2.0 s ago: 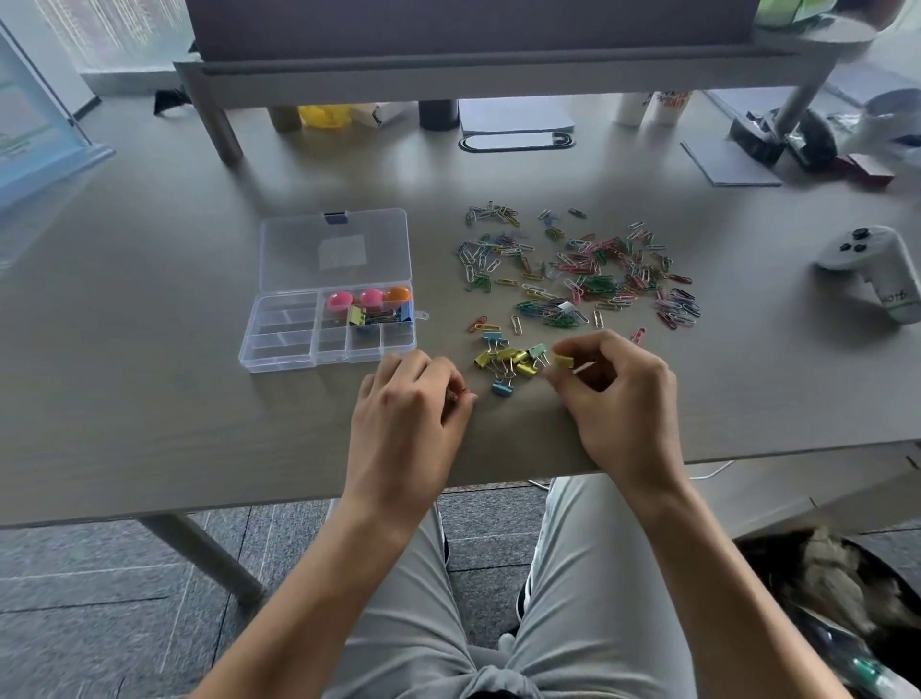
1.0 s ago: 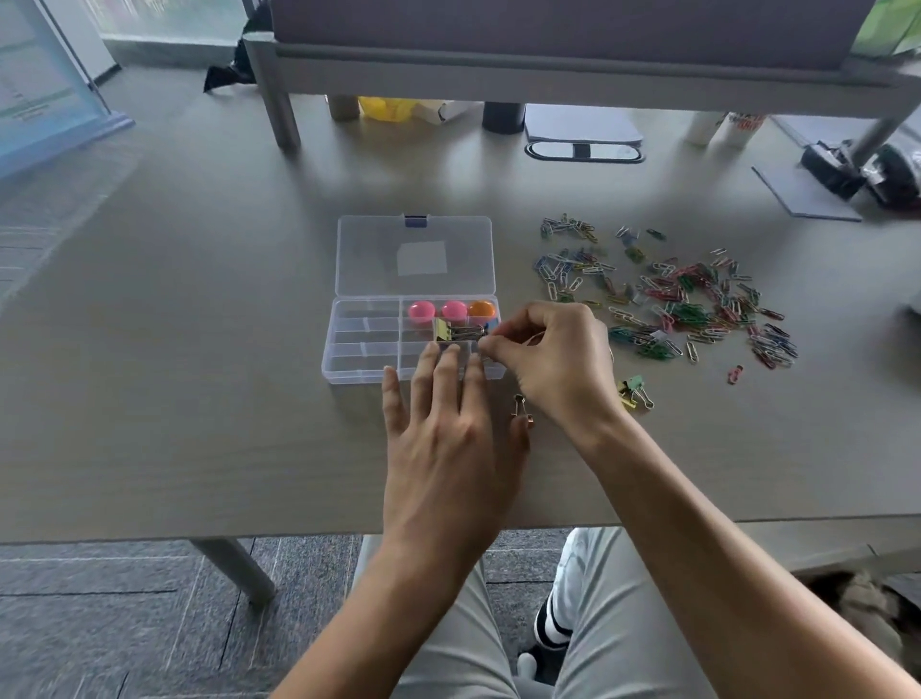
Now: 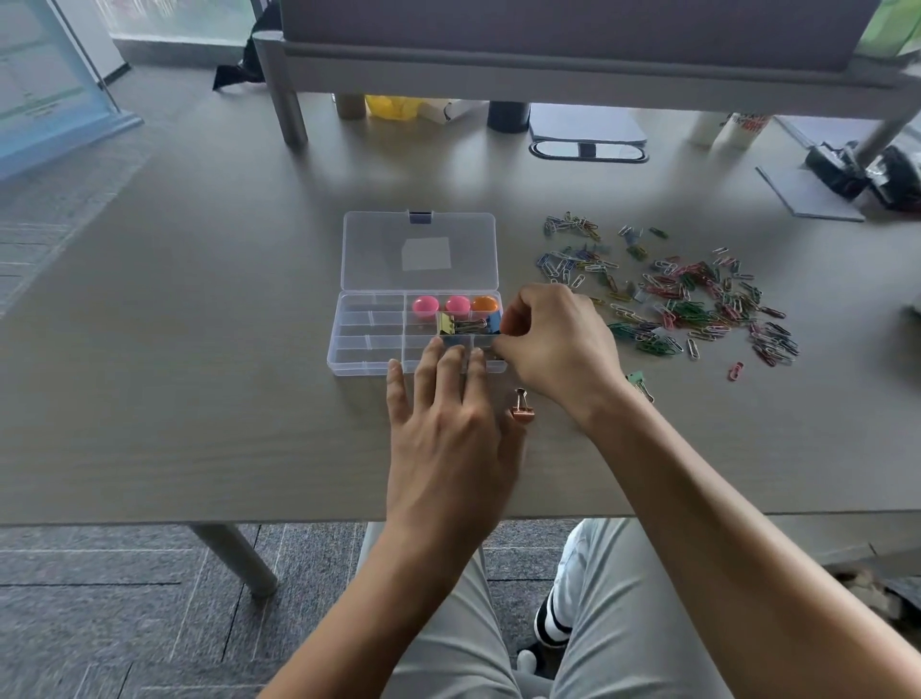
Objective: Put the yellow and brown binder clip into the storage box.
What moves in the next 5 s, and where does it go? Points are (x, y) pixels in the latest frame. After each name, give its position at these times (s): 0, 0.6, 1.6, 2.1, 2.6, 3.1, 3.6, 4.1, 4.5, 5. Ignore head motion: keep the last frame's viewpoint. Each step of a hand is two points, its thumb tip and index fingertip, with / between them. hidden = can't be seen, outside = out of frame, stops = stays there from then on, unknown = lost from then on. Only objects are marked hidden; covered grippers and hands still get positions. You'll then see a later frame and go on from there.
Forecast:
copper-brown binder clip: (521, 411) (524, 412) (519, 413) (505, 406) (497, 402) (494, 402) (487, 399) (497, 339) (492, 341) hidden
blue binder clip: (600, 415) (600, 415) (658, 412) (537, 336) (495, 346) (498, 351) stops
left hand: (515, 404)/(472, 354) (554, 426)/(508, 405) (528, 417)/(520, 410) (499, 409)/(491, 415) (494, 411)/(486, 411) (495, 406)/(485, 412) (479, 398)/(476, 397) (489, 343)/(492, 333) (474, 348)/(485, 341) (477, 359)/(489, 350)
right hand: (502, 339)/(510, 337) (610, 390)/(618, 388) (643, 423)/(656, 409) (538, 340)/(550, 329) (495, 328)/(505, 335) (494, 336)/(507, 339) (491, 327)/(514, 339) (539, 310)/(551, 344) (563, 310)/(571, 344) (592, 316)/(587, 349)

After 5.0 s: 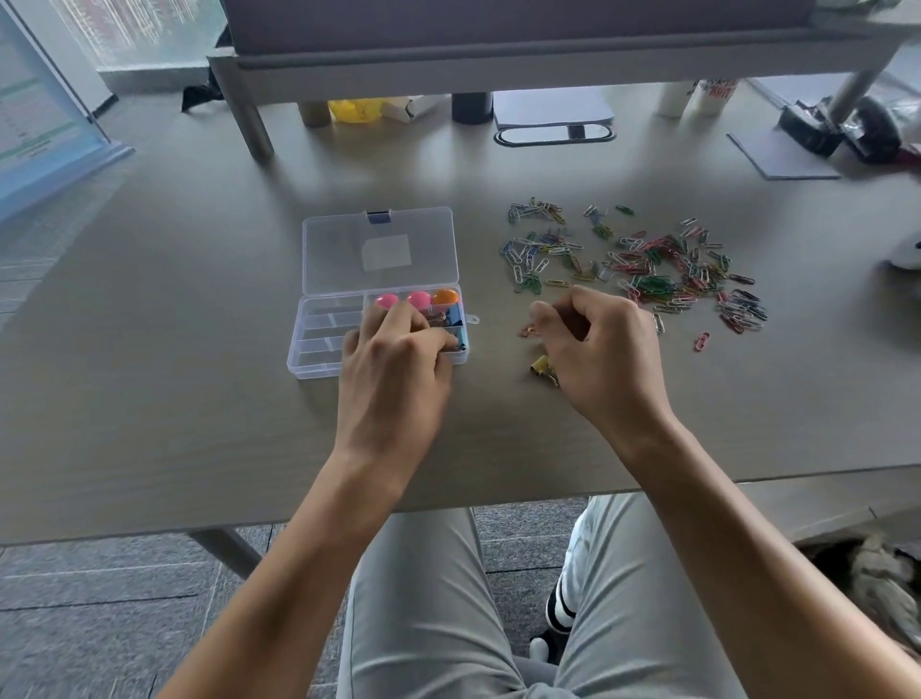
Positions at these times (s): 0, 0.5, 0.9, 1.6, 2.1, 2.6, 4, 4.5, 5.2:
green binder clip: hidden hidden (607, 358) (624, 367) (480, 348) (402, 332) (411, 339) (420, 342) (420, 342)
yellow binder clip: (541, 366) (541, 366) (545, 365) (535, 392) (438, 411) (409, 407) (403, 405) (396, 340) (399, 340)
left hand: (433, 352)/(446, 341) (471, 367)/(475, 321) (551, 374)/(544, 334) (548, 395)/(530, 390) (453, 419)/(429, 408) (420, 405)/(404, 394) (418, 403)/(405, 381) (403, 347)/(390, 335) (400, 345)/(394, 330)
right hand: (541, 298)/(541, 332) (592, 345)/(585, 332) (613, 373)/(609, 334) (617, 376)/(634, 368) (483, 341)/(490, 334) (406, 324)/(415, 324) (418, 323)/(422, 324) (514, 344)/(522, 347) (547, 369)/(563, 353)

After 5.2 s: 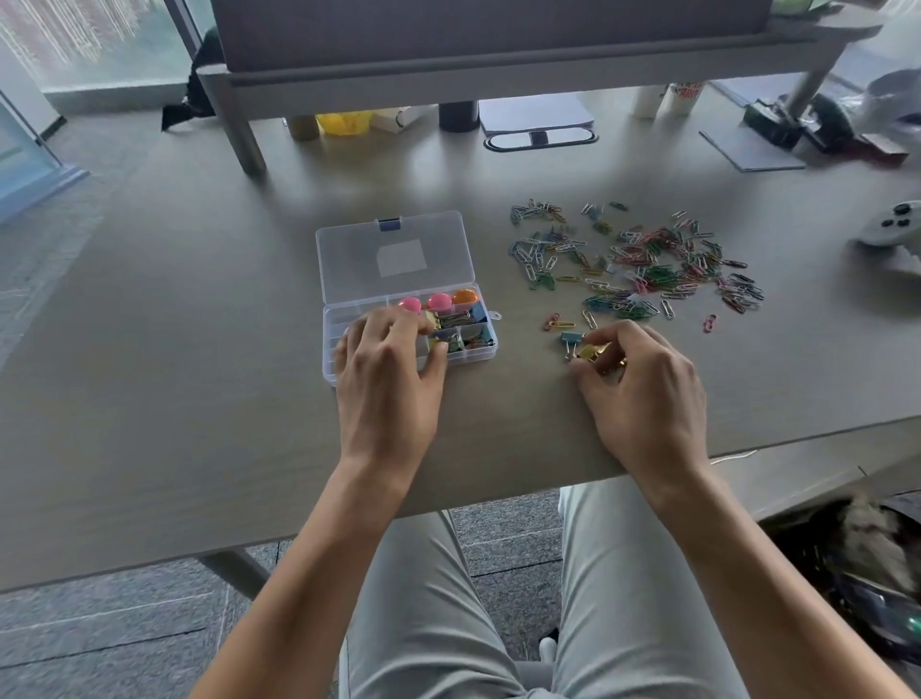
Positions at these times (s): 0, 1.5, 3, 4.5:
yellow binder clip: hidden (639, 338) (444, 336) (448, 345)
teal binder clip: (570, 340) (563, 347) (451, 402) (454, 401)
left hand: (435, 346)/(427, 332) (548, 342)/(566, 334) (458, 403)/(443, 389) (460, 401)/(451, 387)
right hand: (578, 358)/(590, 342) (627, 341)/(639, 325) (454, 332)/(452, 325) (462, 349)/(455, 344)

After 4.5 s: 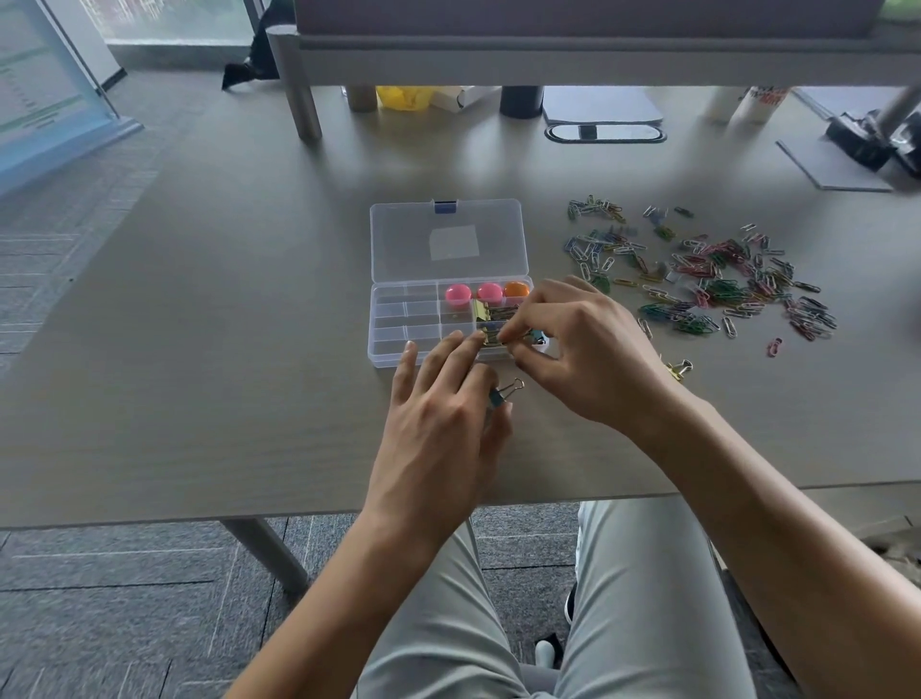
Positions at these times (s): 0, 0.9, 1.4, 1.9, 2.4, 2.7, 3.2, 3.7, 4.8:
teal binder clip: (498, 396) hidden hidden hidden hidden hidden (449, 338) stops
yellow binder clip: (673, 373) (673, 373) (673, 373) (673, 373) (673, 373) (673, 373) (681, 370) hidden (465, 332)
yellow binder clip: (655, 361) (655, 361) (655, 361) (655, 361) (655, 361) (655, 361) (655, 361) (655, 363) (452, 397)
left hand: (506, 397)/(496, 381) (449, 348)/(455, 319) (454, 367)/(450, 352) (460, 377)/(452, 345) (461, 376)/(452, 330) (492, 368)/(467, 320) (632, 375)/(640, 342) (660, 368)/(650, 354) (450, 399)/(448, 384)
right hand: (512, 343)/(505, 337) (587, 358)/(575, 354) (592, 362)/(584, 357) (593, 361)/(584, 357) (604, 359)/(594, 353) (628, 357)/(624, 344) (670, 376)/(679, 350) (716, 354)/(704, 350) (465, 312)/(468, 319)

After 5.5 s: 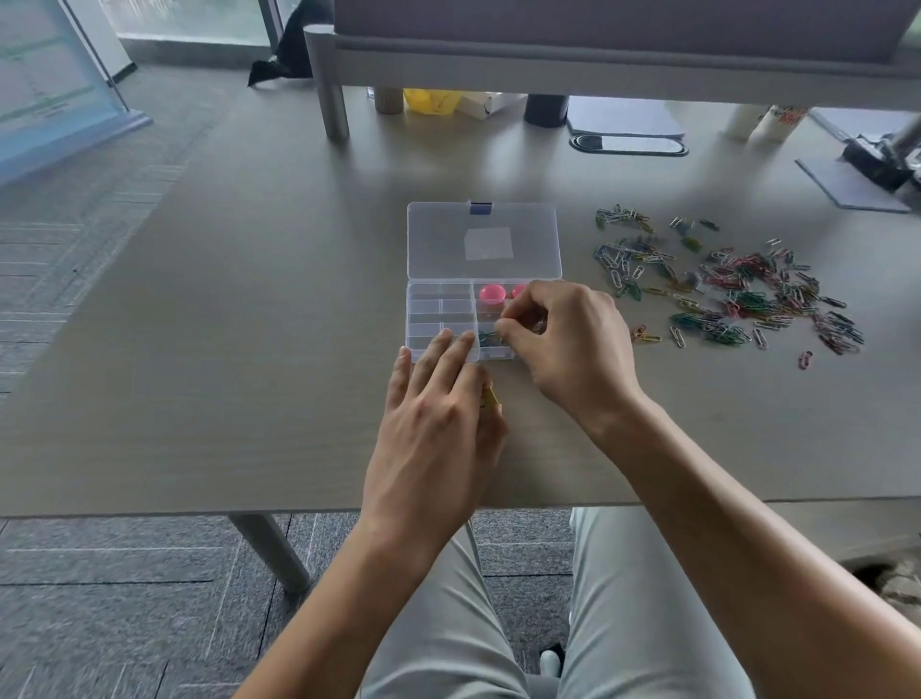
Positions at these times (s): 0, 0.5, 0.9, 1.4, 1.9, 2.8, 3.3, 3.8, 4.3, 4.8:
yellow binder clip: (489, 395) (470, 386) (482, 353) (503, 335) (505, 338) (505, 319) (512, 315) (508, 333) stops
left hand: (493, 398)/(488, 382) (476, 399)/(474, 386) (464, 355)/(478, 341) (499, 327)/(499, 312) (486, 372)/(471, 320) (500, 379)/(472, 323) (495, 379)/(490, 324) (493, 379)/(471, 311) (494, 381)/(479, 304) (494, 383)/(481, 320)
right hand: (502, 317)/(507, 323) (525, 312)/(530, 324) (545, 313)/(545, 323) (511, 337)/(514, 332) (511, 331)/(508, 324) (507, 314)/(506, 312) (516, 308)/(517, 307) (517, 327)/(518, 325) (511, 330)/(510, 325) (512, 333)/(507, 332)

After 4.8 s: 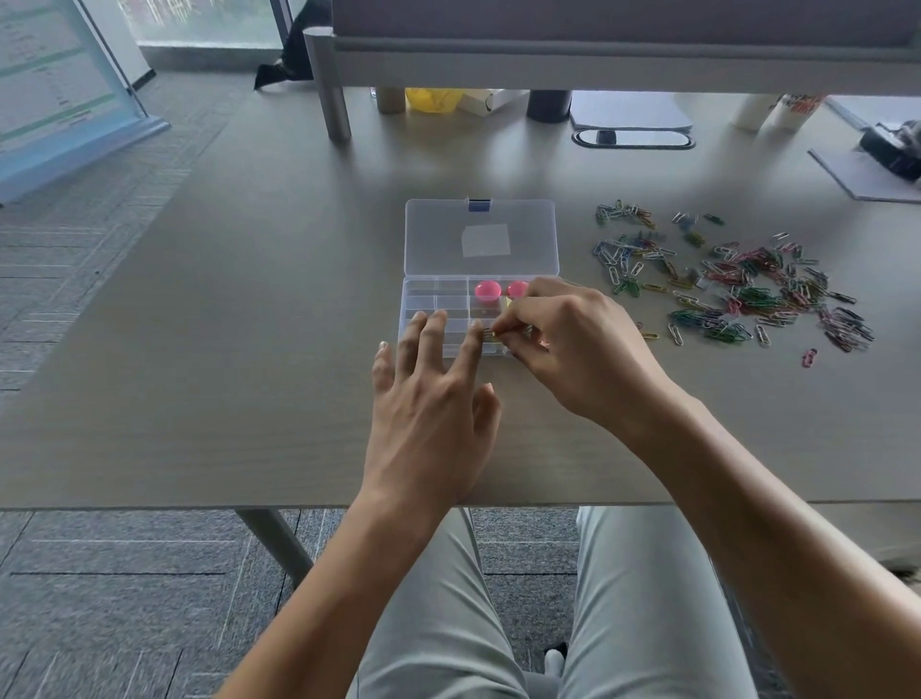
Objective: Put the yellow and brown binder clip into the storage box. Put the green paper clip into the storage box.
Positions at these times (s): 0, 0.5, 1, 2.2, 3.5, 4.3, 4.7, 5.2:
left hand: (483, 382)/(472, 319) (485, 382)/(463, 319) (487, 384)/(463, 318) (705, 270)/(696, 259) (659, 206)/(682, 206) (651, 227)/(654, 233) (664, 221)/(666, 224) (639, 231)/(645, 230)
right hand: (503, 331)/(497, 330) (511, 342)/(503, 320) (509, 347)/(503, 316) (728, 308)/(746, 310) (746, 225)/(725, 228) (733, 255)/(727, 251) (770, 235)/(753, 228) (772, 233)/(755, 232)

